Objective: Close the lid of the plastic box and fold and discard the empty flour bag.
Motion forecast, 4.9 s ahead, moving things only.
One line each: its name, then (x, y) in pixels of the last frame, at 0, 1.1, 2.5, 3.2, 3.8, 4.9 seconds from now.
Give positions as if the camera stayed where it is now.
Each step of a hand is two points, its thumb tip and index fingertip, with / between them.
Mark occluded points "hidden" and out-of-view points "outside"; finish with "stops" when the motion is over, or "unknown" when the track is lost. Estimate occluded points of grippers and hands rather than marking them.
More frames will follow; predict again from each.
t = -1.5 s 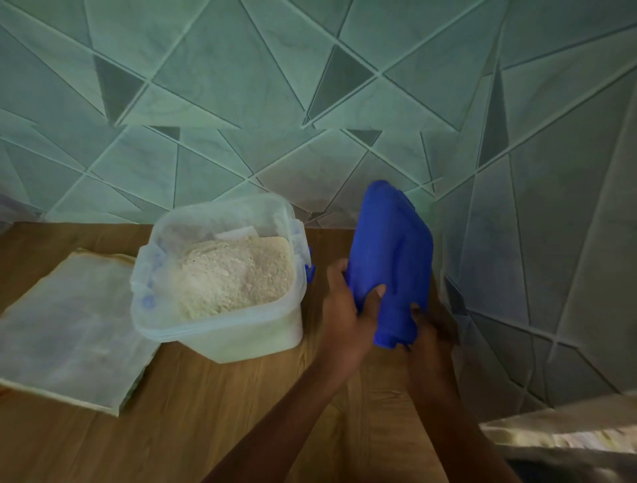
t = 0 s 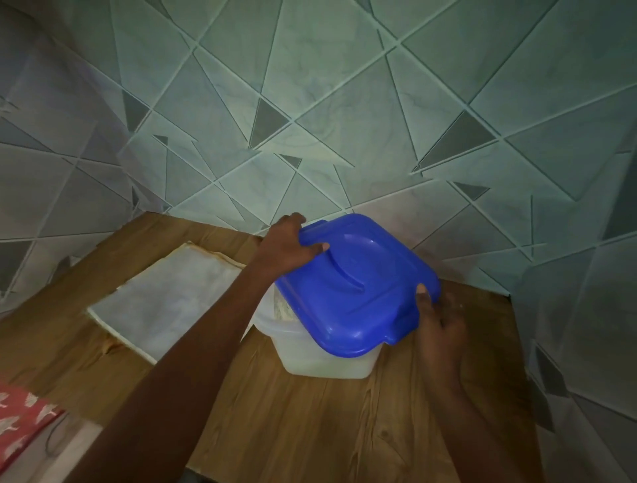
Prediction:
blue plastic lid: (353, 283) (331, 273) (329, 271) (331, 271) (329, 269) (347, 241)
translucent plastic flour box: (320, 351) (320, 351) (320, 351) (320, 351) (324, 344) (343, 314)
left hand: (329, 246)/(305, 221) (294, 266)/(257, 275) (290, 242)/(279, 251) (284, 240)/(266, 255) (283, 238)/(275, 248) (306, 232)/(289, 215)
right hand: (421, 289)/(418, 289) (370, 250)/(392, 257) (366, 254)/(416, 261) (370, 257)/(388, 277) (371, 251)/(386, 270) (382, 241)/(411, 237)

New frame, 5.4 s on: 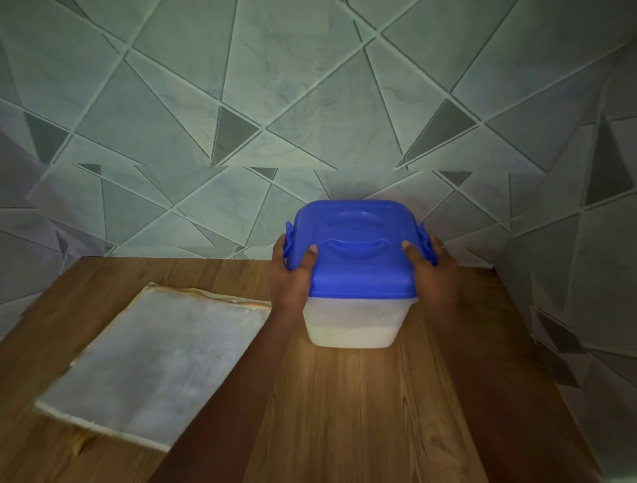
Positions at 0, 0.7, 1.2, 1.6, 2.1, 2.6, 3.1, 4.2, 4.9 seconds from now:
empty flour bag: (159, 361) (159, 361) (159, 361) (157, 369) (148, 365) (131, 365) (117, 377) (134, 383) (159, 365)
left hand: (315, 244)/(286, 233) (248, 338)/(244, 325) (189, 371)/(191, 360) (126, 362)/(111, 347) (92, 330)/(92, 332) (129, 326)/(138, 321) (147, 329)/(166, 327) (124, 380)/(120, 360) (116, 363)/(114, 360)
right hand: (407, 241)/(425, 235) (320, 349)/(319, 344) (265, 369)/(261, 365) (223, 380)/(240, 367) (219, 380)/(245, 358) (189, 341)/(184, 343) (174, 331)/(162, 304) (173, 373)/(187, 335) (198, 360)/(208, 329)

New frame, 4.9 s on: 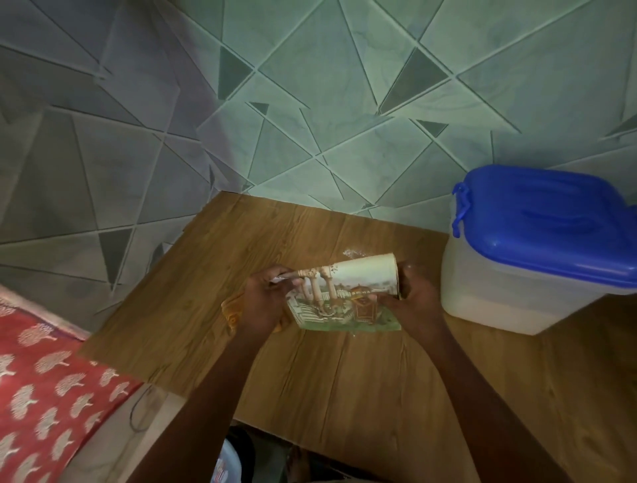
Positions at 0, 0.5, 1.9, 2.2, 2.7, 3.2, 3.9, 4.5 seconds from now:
empty flour bag: (343, 294) (347, 318) outside (169, 471) (217, 443) (227, 435) (223, 467) (224, 476)
pale blue plastic dustpan: (228, 465) (228, 465) (228, 465) (228, 465) (228, 465) outside outside outside
left hand: (296, 284)/(299, 281) (313, 337)/(299, 319) outside outside outside outside outside outside
right hand: (370, 299)/(382, 272) (382, 303)/(391, 294) (155, 463)/(162, 425) (203, 449)/(201, 430) (238, 439)/(235, 422) (247, 440)/(246, 422) (235, 459)/(235, 444) (215, 463)/(219, 457)

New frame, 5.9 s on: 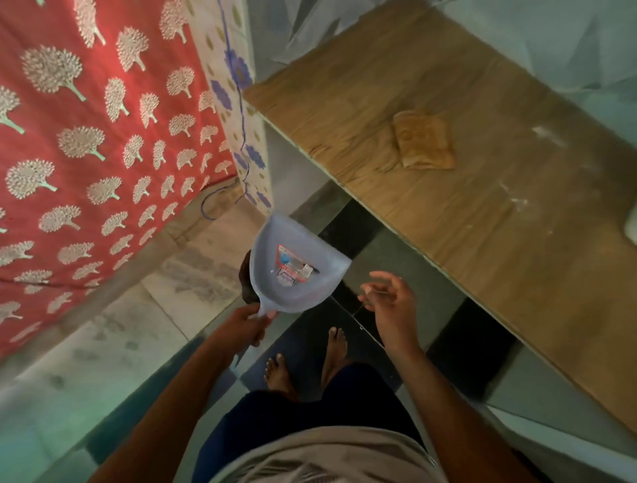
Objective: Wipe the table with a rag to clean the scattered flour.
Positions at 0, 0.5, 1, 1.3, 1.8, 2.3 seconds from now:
pale blue plastic dustpan: (294, 267) (360, 235) (379, 200) (386, 210) (416, 219) (436, 223)
orange rag: (423, 140) (423, 140) (425, 130) (456, 126) (601, 207) (524, 169)
left hand: (275, 312)/(274, 322) (319, 276)/(313, 295) (340, 256)/(328, 276) (345, 257)/(325, 279) (367, 250)/(352, 270) (379, 260)/(361, 277)
right hand: (367, 290)/(369, 276) (431, 199)/(440, 186) (403, 155)/(419, 133) (467, 149)/(471, 123) (600, 226)/(601, 214) (535, 188)/(539, 164)

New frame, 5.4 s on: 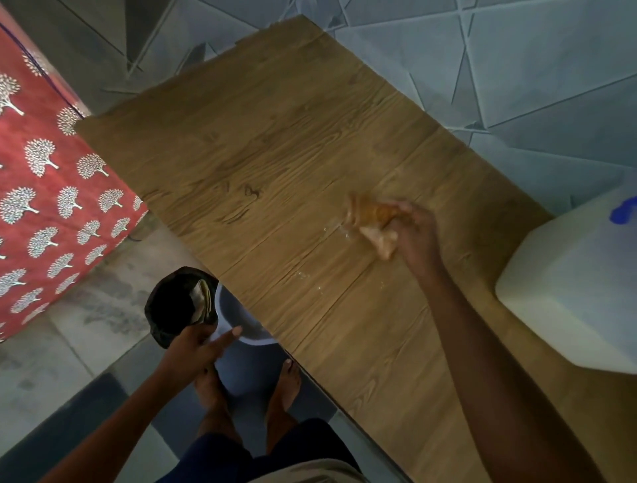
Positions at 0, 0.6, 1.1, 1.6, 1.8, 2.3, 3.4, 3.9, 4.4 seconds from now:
pale blue plastic dustpan: (237, 321) (237, 322) (232, 316) (232, 315) (233, 315) (234, 317) (241, 334) (225, 360) (249, 354)
orange rag: (372, 221) (333, 185) (414, 175) (388, 171) (315, 233) (411, 221) (386, 261) (227, 326) (374, 289)
left hand: (238, 326)/(221, 352) (239, 326)/(220, 355) (233, 323)/(212, 351) (232, 323)/(211, 352) (233, 324)/(214, 353) (235, 325)/(212, 355) (227, 345)/(195, 372) (221, 356)/(188, 384) (226, 367)/(192, 397)
right hand: (391, 225)/(380, 205) (354, 195)/(341, 177) (423, 176)/(415, 168) (397, 187)/(391, 171) (340, 247)/(317, 231) (427, 241)/(421, 219) (386, 283)/(393, 266) (246, 356)/(241, 328) (367, 312)/(379, 293)

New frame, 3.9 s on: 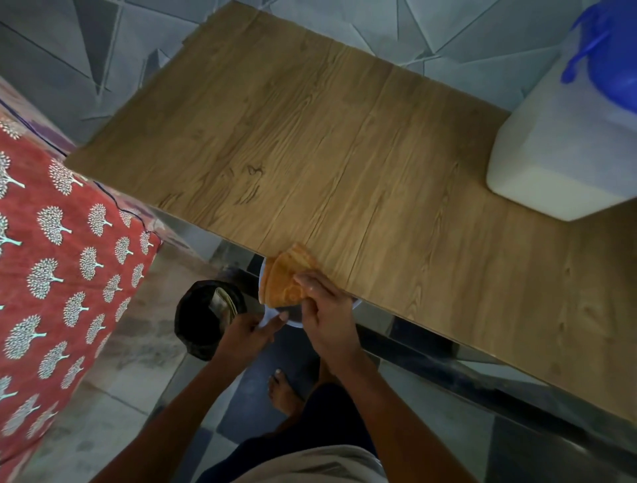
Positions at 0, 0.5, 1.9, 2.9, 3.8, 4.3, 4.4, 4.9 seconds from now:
pale blue plastic dustpan: (291, 313) (309, 300) (333, 307) (345, 316) (386, 337) (414, 349) (418, 351) (444, 360)
orange rag: (287, 277) (393, 211) (386, 219) (371, 252) (410, 315) (470, 242) (445, 277) (572, 233)
left hand: (285, 311)/(268, 341) (294, 317)/(276, 350) (331, 325)/(313, 344) (347, 340)/(328, 374) (402, 359)/(373, 392) (412, 373)/(403, 413) (415, 376)/(406, 415) (442, 388)/(428, 411)
right hand: (312, 294)/(298, 276) (394, 231)/(397, 214) (384, 239)/(380, 214) (381, 274)/(369, 249) (430, 322)/(411, 307) (473, 257)/(467, 238) (451, 295)/(439, 275) (579, 243)/(565, 239)

